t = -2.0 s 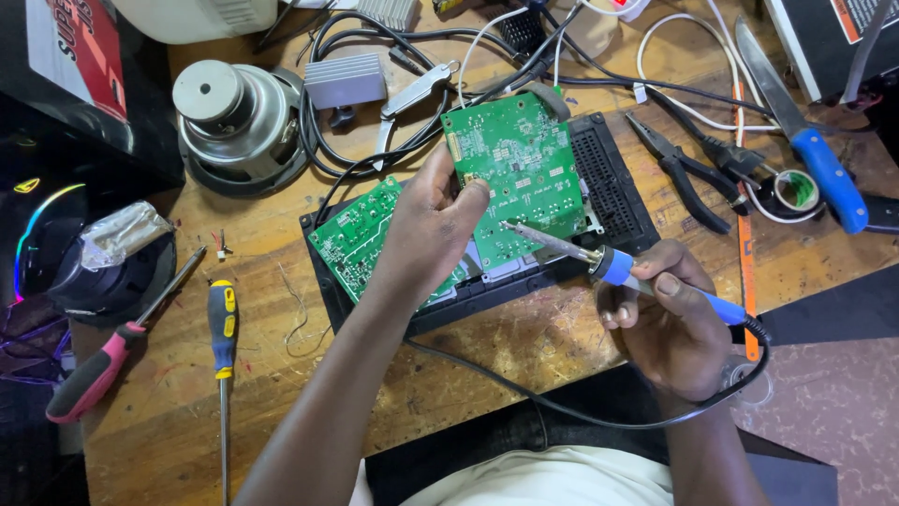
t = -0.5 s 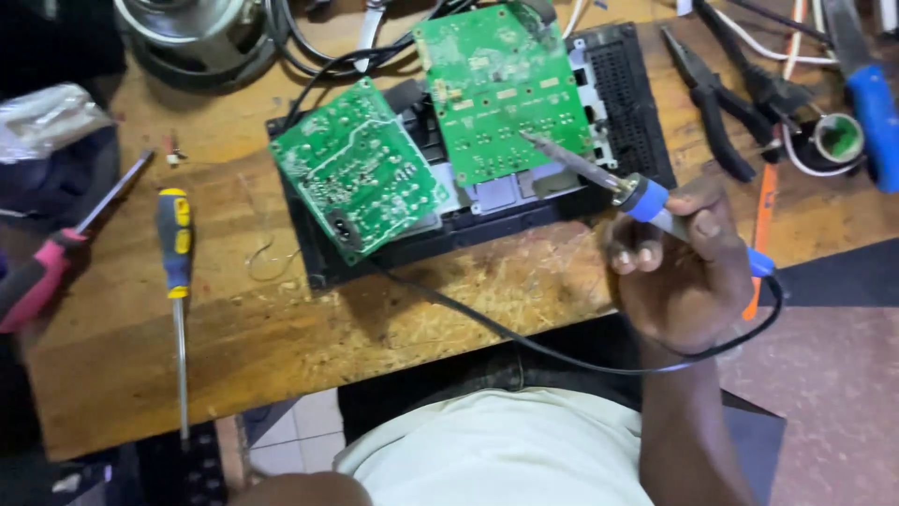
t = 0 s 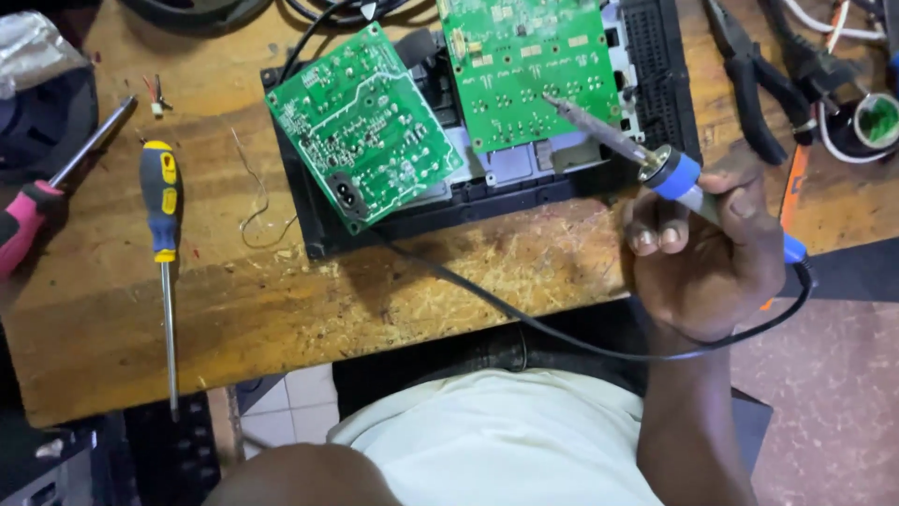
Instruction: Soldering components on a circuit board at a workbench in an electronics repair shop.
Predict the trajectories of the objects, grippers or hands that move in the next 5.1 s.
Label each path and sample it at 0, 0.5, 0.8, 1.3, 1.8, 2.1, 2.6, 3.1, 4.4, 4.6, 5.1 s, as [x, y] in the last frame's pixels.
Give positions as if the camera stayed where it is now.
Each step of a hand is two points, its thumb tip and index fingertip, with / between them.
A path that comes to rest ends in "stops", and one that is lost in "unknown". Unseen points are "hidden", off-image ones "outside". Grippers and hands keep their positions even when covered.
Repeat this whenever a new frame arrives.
blue soldering iron: [676, 176] [673, 185] [671, 182] [667, 185] [667, 186] [666, 184] [639, 187] [642, 183] [646, 192] [646, 192] [665, 187]
green circuit board with ribbon cable: [531, 60] [531, 60] [531, 60] [531, 60] [531, 60] [531, 60] [529, 42] [528, 52] stops
left hand: [539, 41]/[545, 55] [499, 82]/[507, 95] [507, 147]/[514, 157] outside [483, 209]/[505, 229] [439, 41]/[444, 16] [452, 62]/outside [459, 85]/outside stops
right hand: [730, 206]/[707, 194] [727, 209]/[706, 200] [726, 207]/[704, 199] [722, 207]/[700, 200] [722, 211]/[699, 202] [717, 211]/[697, 201] [695, 211]/[671, 202] [695, 207]/[672, 198] [698, 209]/[677, 207] [699, 210]/[676, 208] [716, 206]/[693, 204]

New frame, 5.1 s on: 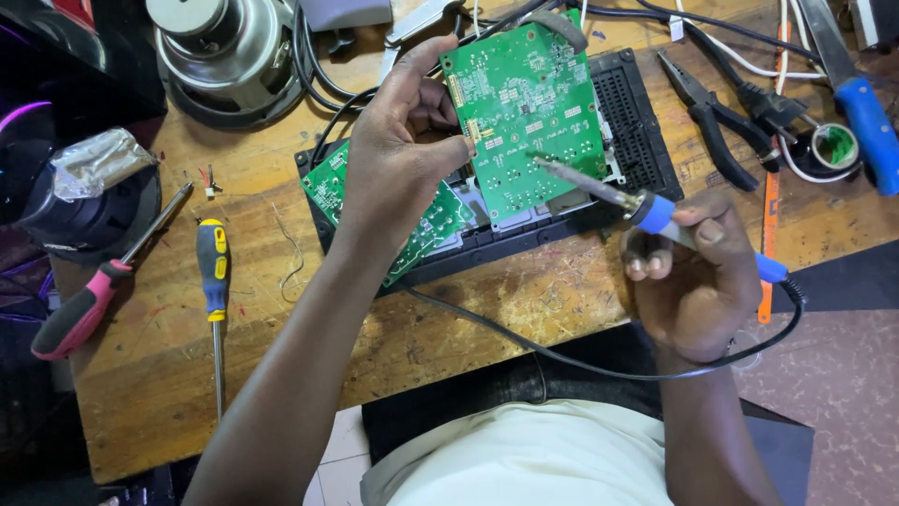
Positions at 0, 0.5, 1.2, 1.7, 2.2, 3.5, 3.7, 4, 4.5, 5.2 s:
blue soldering iron: [655, 214] [647, 217] [646, 215] [647, 216] [650, 211] [646, 219] [648, 217] [646, 222] [642, 228] [620, 187]
green circuit board with ribbon cable: [524, 119] [522, 117] [522, 116] [522, 116] [522, 116] [520, 114] [520, 115] [516, 117] [520, 116] [491, 99]
left hand: [466, 144]/[454, 44] [466, 145]/[452, 44] [467, 144]/[454, 44] [467, 142]/[454, 44] [467, 142]/[453, 43] [463, 145]/[451, 45] [465, 147]/[451, 47] [464, 146]/[449, 46] [462, 144]/[451, 45] [435, 127]/[408, 29]
right hand: [701, 226]/[681, 226] [694, 231]/[675, 231] [693, 229]/[677, 226] [693, 230]/[675, 228] [695, 224]/[681, 223] [692, 237]/[673, 233] [696, 232]/[675, 232] [698, 235]/[677, 236] [691, 243]/[667, 242] [665, 190]/[644, 196]

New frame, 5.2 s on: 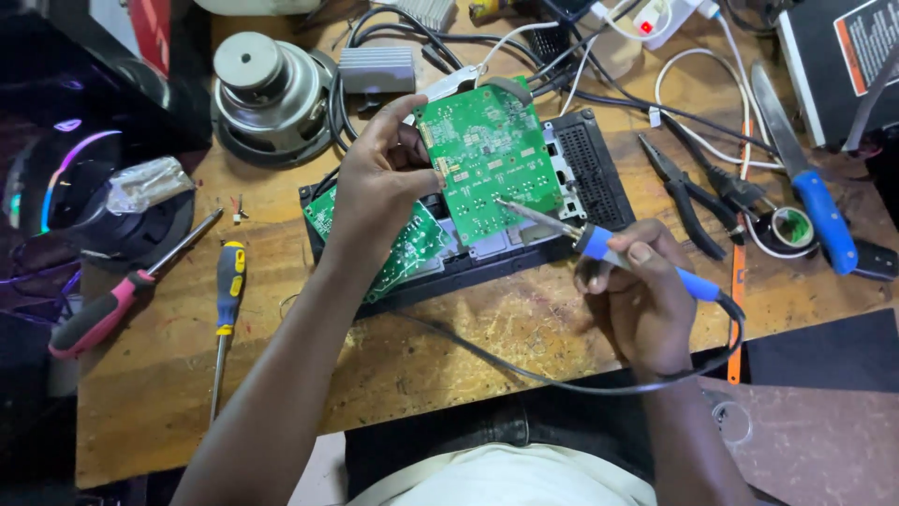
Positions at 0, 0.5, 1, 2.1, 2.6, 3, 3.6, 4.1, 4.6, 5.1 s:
blue soldering iron: [596, 243] [590, 185] [587, 193] [589, 196] [599, 194] [594, 197] [587, 208] stops
green circuit board with ribbon cable: [489, 162] [477, 147] stops
left hand: [442, 180]/[427, 102] [430, 163]/[410, 78] [418, 163]/[401, 78] [425, 166]/[416, 82] stops
right hand: [633, 248]/[615, 252] [631, 172]/[609, 172] [627, 183]/[606, 175] [628, 194]/[607, 191] [636, 195]/[615, 191] [634, 194]/[613, 193] [622, 220]/[608, 217] [614, 229]/[602, 223] stops

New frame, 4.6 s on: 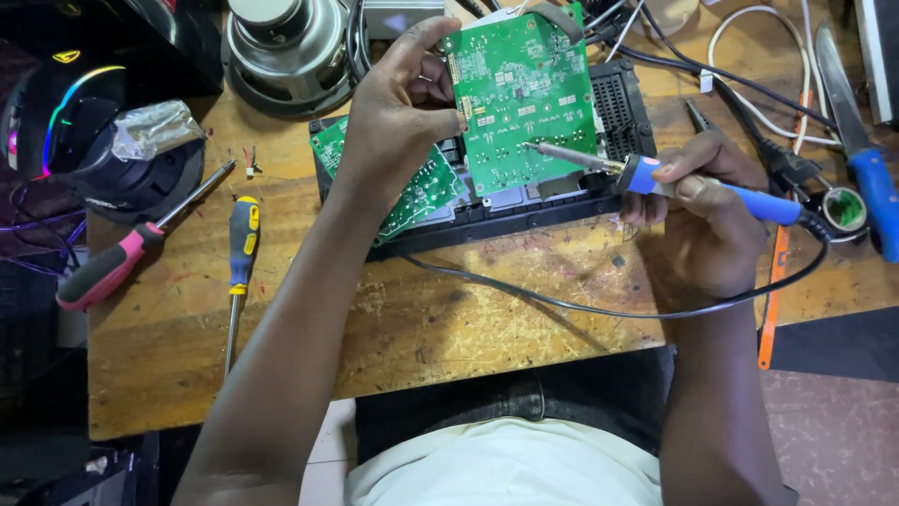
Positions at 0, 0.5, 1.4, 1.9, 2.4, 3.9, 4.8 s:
blue soldering iron: [642, 174] [640, 175] [647, 171] [663, 167] [660, 169] [643, 174] [646, 174]
right hand: [680, 191]/[661, 186] [679, 192]/[659, 187] [697, 178]/[671, 176] [711, 167]/[681, 170] [707, 168]/[677, 170] [690, 179]/[663, 179] [692, 179]/[666, 178]

